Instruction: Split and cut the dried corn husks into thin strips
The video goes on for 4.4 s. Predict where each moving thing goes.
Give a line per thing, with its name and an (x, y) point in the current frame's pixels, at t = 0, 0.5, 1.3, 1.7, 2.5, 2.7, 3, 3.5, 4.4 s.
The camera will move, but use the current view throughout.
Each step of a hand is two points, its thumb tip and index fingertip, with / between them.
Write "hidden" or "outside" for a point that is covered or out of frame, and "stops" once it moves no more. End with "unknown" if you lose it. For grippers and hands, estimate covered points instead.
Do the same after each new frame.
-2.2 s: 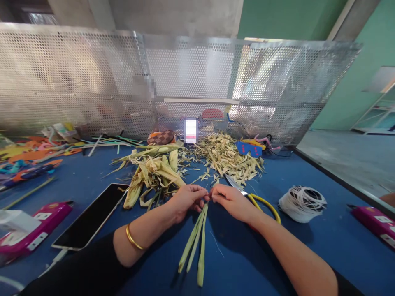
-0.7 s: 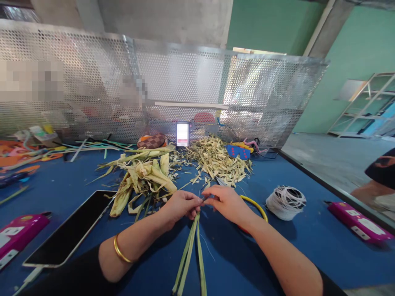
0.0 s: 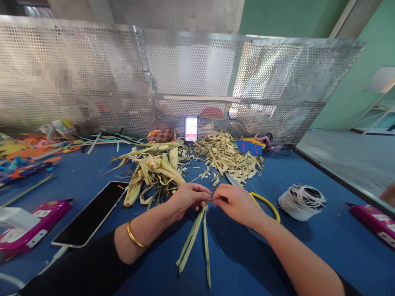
bundle of thin corn husk strips: (198, 234) (198, 234) (194, 221) (192, 225) (203, 222) (199, 209) (198, 208) (207, 223) (199, 230)
left hand: (213, 197)/(210, 196) (215, 200)/(211, 198) (207, 194)/(210, 195) (208, 193)/(211, 196) (208, 191)/(208, 195) (205, 190)/(202, 195) (202, 191)/(201, 196) (205, 186)/(200, 191) (212, 188)/(207, 194)
right hand: (215, 200)/(214, 205) (216, 195)/(206, 186) (214, 195)/(208, 192) (213, 193)/(208, 192) (215, 190)/(215, 191) (220, 185)/(221, 189) (223, 188)/(222, 192) (212, 188)/(212, 192) (214, 191)/(216, 196)

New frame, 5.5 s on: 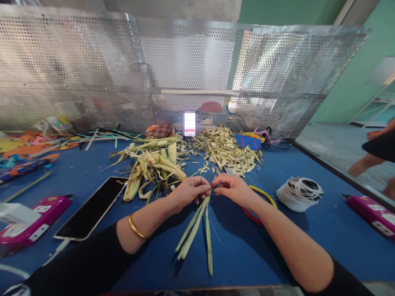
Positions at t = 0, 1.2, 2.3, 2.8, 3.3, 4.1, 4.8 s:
bundle of thin corn husk strips: (198, 222) (192, 214) (195, 213) (196, 209) (192, 211) (193, 204) (195, 195)
left hand: (212, 188)/(209, 190) (213, 190)/(209, 188) (207, 184)/(209, 188) (202, 181)/(203, 187) (206, 178)/(201, 183) (205, 176)/(202, 180) (224, 167)/(220, 172)
right hand: (215, 191)/(211, 188) (210, 190)/(207, 185) (208, 187)/(206, 188) (214, 180)/(214, 184) (211, 183)/(210, 186) (208, 186)/(209, 189) (230, 165)/(227, 165)

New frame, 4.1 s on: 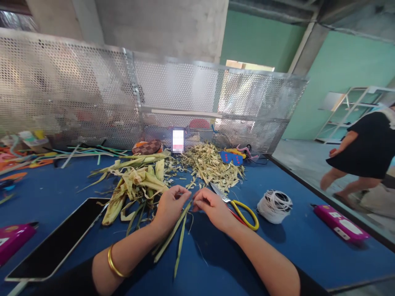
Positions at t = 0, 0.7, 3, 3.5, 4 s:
bundle of thin corn husk strips: (180, 224) (182, 214) (167, 193) (187, 177) (190, 177)
scissors with red and yellow handles: (235, 206) (235, 206) (226, 205) (216, 207) (216, 207)
left hand: (192, 193)/(189, 198) (209, 184)/(206, 190) (190, 171)/(187, 177) (197, 178)/(190, 187) (192, 179)/(186, 187)
right hand: (195, 203)/(196, 207) (214, 182)/(212, 183) (235, 205)/(232, 205) (210, 172)/(209, 170) (201, 169)/(200, 170)

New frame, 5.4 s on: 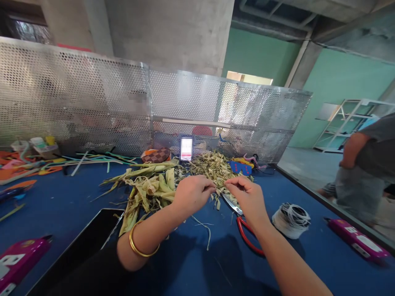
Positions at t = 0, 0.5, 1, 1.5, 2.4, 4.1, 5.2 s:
bundle of thin corn husk strips: (215, 190) (218, 192) (205, 194) (198, 200) (192, 203) (195, 210) (185, 202)
scissors with red and yellow handles: (241, 222) (241, 222) (241, 222) (241, 222) (247, 212) (232, 225) (236, 210)
left hand: (213, 189)/(215, 192) (216, 192)/(218, 197) (218, 184)/(219, 190) (216, 183)/(219, 186) (209, 180)/(212, 179) (212, 188)/(216, 186) (196, 177)/(198, 178)
right hand: (227, 185)/(224, 186) (228, 186)/(227, 185) (232, 182)/(233, 184) (229, 189)/(226, 186) (246, 224)/(241, 204) (233, 204)/(212, 217) (236, 211)/(234, 201)

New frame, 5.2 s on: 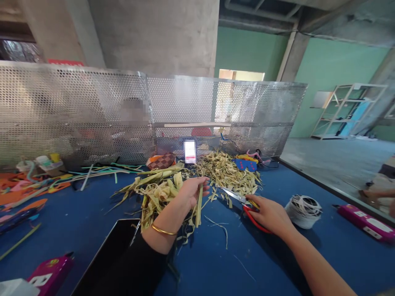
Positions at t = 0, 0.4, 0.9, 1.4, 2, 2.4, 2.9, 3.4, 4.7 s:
bundle of thin corn husk strips: (199, 205) (213, 214) (250, 164) (231, 181) (232, 182) (234, 187) (224, 189) (231, 193) (224, 199)
scissors with red and yellow handles: (248, 206) (247, 208) (276, 207) stops
left hand: (205, 178)/(208, 179) (219, 183)/(220, 185) (226, 192)/(225, 195) (242, 203)/(239, 210) (240, 196)/(240, 209) (228, 189)/(242, 212) (231, 205)/(237, 212) (234, 205)/(238, 212) (229, 192)/(229, 200)
right hand: (249, 207)/(245, 198) (245, 203)/(239, 196) (239, 183)/(237, 185) (231, 196)/(237, 200) (235, 192)/(238, 199) (233, 197)/(237, 205) (237, 192)/(239, 197) (234, 197)/(236, 197) (238, 200)/(231, 194)

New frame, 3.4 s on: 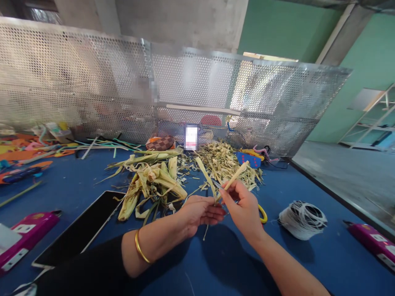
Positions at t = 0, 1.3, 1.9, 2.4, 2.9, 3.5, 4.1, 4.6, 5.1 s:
bundle of thin corn husk strips: (219, 186) (210, 191) (218, 200) (215, 198) (210, 200) (216, 207) (217, 210) (203, 200) (206, 196)
left hand: (219, 198)/(223, 207) (216, 184)/(215, 192) (231, 208)/(223, 212) (226, 196)/(222, 203) (219, 194)/(221, 200) (222, 205)/(225, 212) (228, 221)/(228, 231) (211, 188)/(214, 194) unknown
right hand: (221, 191)/(223, 190) (223, 194)/(216, 187) (221, 191)/(224, 200) (222, 189)/(221, 192) (218, 189)/(215, 196) (220, 186)/(229, 202) (211, 196)/(219, 213) (216, 208)/(212, 209) (210, 207)/(205, 204)

